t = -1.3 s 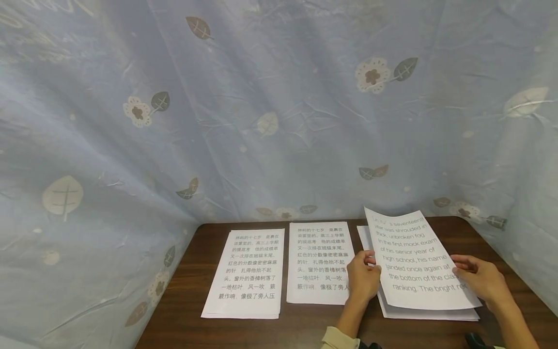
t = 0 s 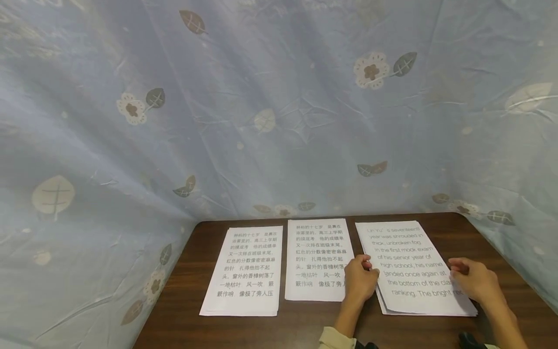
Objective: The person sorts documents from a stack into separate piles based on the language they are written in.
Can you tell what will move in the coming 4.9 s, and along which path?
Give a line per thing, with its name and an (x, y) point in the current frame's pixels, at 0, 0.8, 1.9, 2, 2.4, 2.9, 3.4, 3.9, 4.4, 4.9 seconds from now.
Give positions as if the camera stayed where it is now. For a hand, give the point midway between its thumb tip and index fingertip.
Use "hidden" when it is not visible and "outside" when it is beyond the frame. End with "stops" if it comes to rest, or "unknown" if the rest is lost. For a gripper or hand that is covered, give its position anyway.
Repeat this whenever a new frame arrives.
left hand: (373, 263) (325, 252) (286, 247) (285, 247) (285, 249) (285, 250) (286, 255) (287, 259) (289, 260) (285, 255)
right hand: (450, 264) (404, 251) (359, 251) (357, 251) (356, 253) (355, 254) (352, 256) (352, 261) (351, 259) (350, 256)

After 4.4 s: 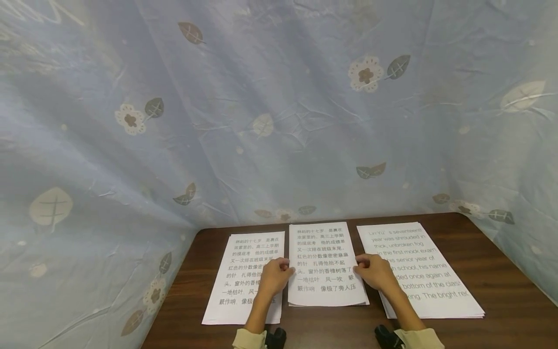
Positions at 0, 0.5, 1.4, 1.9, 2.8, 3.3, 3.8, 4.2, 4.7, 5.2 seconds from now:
white sheet with Chinese text: (323, 263) (320, 259) (317, 252) (313, 252) (287, 258) (271, 263) (252, 268) (246, 272) stops
left hand: (291, 265) (287, 261) (282, 253) (278, 252) (252, 260) (236, 266) (218, 273) (212, 277) stops
right hand: (354, 262) (353, 259) (351, 253) (346, 255) (320, 262) (302, 266) (284, 269) (276, 271) stops

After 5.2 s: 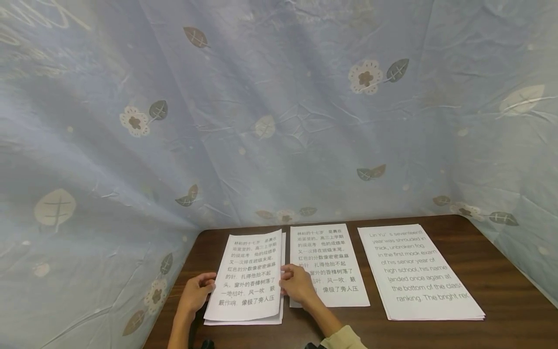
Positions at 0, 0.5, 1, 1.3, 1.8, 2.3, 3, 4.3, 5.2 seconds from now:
left hand: (215, 279) (214, 277) (233, 268) (251, 259) (284, 253) (295, 254) (291, 261) (291, 261) (289, 257)
right hand: (279, 274) (283, 275) (312, 266) (335, 260) (355, 257) (357, 257) (357, 261) stops

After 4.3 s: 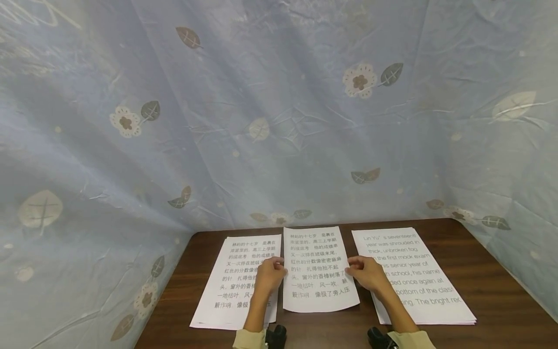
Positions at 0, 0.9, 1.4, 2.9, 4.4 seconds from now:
white sheet with Chinese text: (316, 269) (316, 264) (311, 261) (257, 268) (245, 275)
left hand: (284, 264) (282, 260) (276, 257) (223, 270) (210, 272)
right hand: (346, 265) (349, 265) (342, 261) (289, 271) (274, 276)

